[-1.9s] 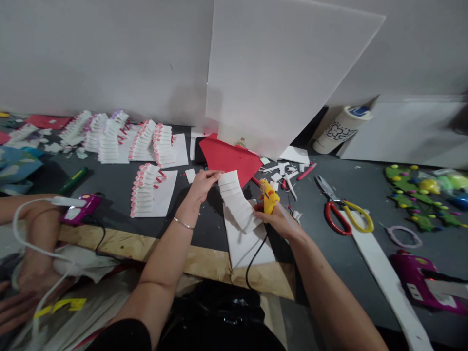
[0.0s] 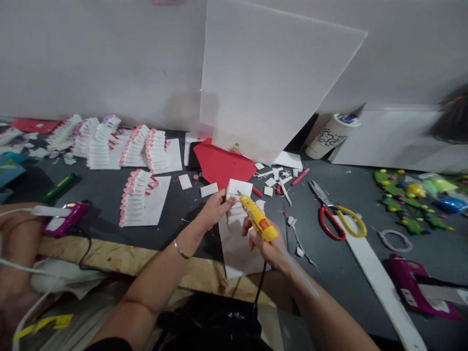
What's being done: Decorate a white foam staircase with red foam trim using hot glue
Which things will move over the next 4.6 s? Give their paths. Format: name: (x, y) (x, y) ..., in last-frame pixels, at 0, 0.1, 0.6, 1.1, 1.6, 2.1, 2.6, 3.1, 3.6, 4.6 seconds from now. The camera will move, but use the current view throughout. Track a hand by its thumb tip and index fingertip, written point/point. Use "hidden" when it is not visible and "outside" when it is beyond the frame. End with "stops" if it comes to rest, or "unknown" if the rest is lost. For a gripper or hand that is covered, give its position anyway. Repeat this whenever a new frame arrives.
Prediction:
yellow hot glue gun: (259, 219) (259, 220) (260, 223) (261, 223) (262, 223) (266, 219) (269, 215) (276, 201) (278, 201) (265, 205)
plain white foam staircase: (238, 205) (238, 205) (240, 208) (240, 210) (240, 209) (238, 205) (234, 201) (238, 209) (246, 207) (239, 218)
small white foam rectangle: (209, 190) (209, 190) (209, 190) (209, 190) (209, 190) (209, 190) (209, 190) (209, 190) (206, 190) (221, 190)
left hand: (241, 198)/(239, 195) (243, 200)/(241, 197) (245, 203)/(242, 200) (245, 203)/(243, 200) (244, 202)/(241, 201) (240, 198)/(238, 194) (234, 194)/(234, 188) (236, 195)/(239, 190) (224, 184)/(228, 187) (219, 187)/(217, 186)
right hand: (246, 230)/(246, 229) (246, 231)/(246, 231) (244, 236)/(246, 235) (245, 233)/(247, 236) (247, 232)/(250, 241) (251, 226)/(254, 240) (254, 222)/(256, 240) (254, 209)/(261, 208) (254, 211)/(262, 207) (249, 218)/(251, 212)

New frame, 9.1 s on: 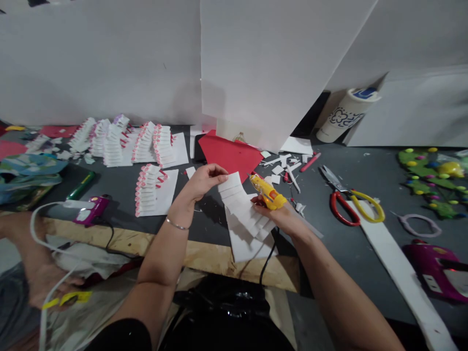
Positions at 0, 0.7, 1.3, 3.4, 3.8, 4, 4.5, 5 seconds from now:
yellow hot glue gun: (269, 193) (269, 193) (275, 189) hidden (269, 232) (269, 233) (269, 204) (257, 174)
plain white foam staircase: (245, 207) (245, 207) (246, 192) (221, 212) stops
small white foam rectangle: (229, 180) (229, 180) (247, 163) (221, 186) stops
left hand: (229, 179)/(226, 176) (229, 179)/(225, 177) (241, 201)/(236, 196) (217, 227)/(211, 215) (215, 223)/(211, 209) (214, 225)/(211, 211) stops
right hand: (253, 207)/(255, 200) (253, 207)/(255, 200) (255, 196)/(262, 194) unknown

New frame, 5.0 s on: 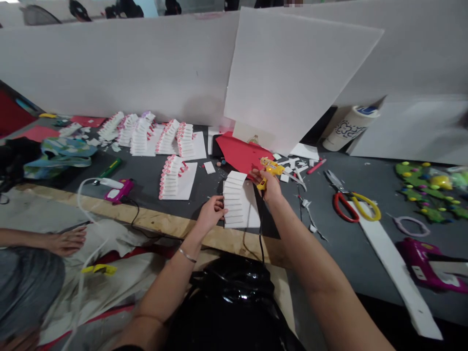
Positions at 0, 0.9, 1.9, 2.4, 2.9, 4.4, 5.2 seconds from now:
yellow hot glue gun: (270, 169) (283, 196) (276, 214) (276, 214) (277, 214) (263, 237) (241, 243)
plain white foam staircase: (234, 200) (233, 201) (233, 201) (234, 200) (234, 200) (235, 201) (225, 187)
small white foam rectangle: (238, 175) (238, 177) (238, 177) (242, 178) (243, 177) (245, 179) (229, 166)
left hand: (227, 212)/(225, 199) (224, 213)/(223, 201) (225, 213)/(224, 201) (226, 212)/(226, 199) (226, 212)/(226, 199) (227, 213)/(228, 200) (220, 203)/(217, 191)
right hand: (258, 171)/(262, 171) (270, 198)/(274, 198) (262, 217)/(264, 217) (262, 217)/(264, 217) (262, 218)/(264, 218) (253, 246)/(252, 245) (234, 253)/(237, 253)

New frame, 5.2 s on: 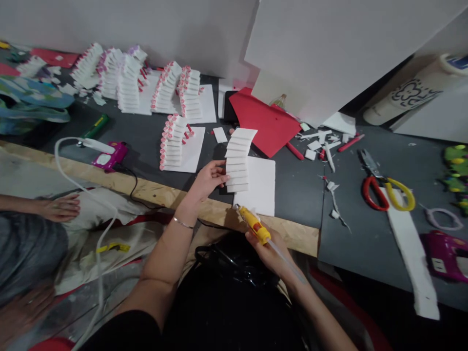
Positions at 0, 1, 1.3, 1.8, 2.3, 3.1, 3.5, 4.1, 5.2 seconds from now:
yellow hot glue gun: (254, 224) (256, 224) (260, 223) (270, 227) (260, 223) (264, 223) (264, 224) (295, 214) (291, 210)
plain white foam staircase: (238, 160) (254, 162) (254, 163) (254, 162) (254, 164) (254, 163) (255, 164) (249, 162) (250, 176)
small white foam rectangle: (246, 134) (263, 136) (264, 136) (264, 136) (264, 137) (264, 136) (264, 136) (259, 132) (263, 150)
left hand: (230, 178)/(226, 164) (245, 181)/(242, 167) (245, 181)/(243, 167) (244, 181)/(243, 167) (246, 182)/(243, 168) (245, 182)/(243, 168) (245, 182)/(243, 168) (240, 184)/(235, 168) (238, 193)/(236, 177)
right hand: (247, 234)/(248, 233) (246, 231)/(251, 241) (249, 230)/(255, 244) (258, 233)/(264, 249) (249, 230)/(257, 247) (254, 230)/(261, 247) (253, 232)/(261, 248) (281, 218)/(273, 219) (279, 210)/(267, 210)

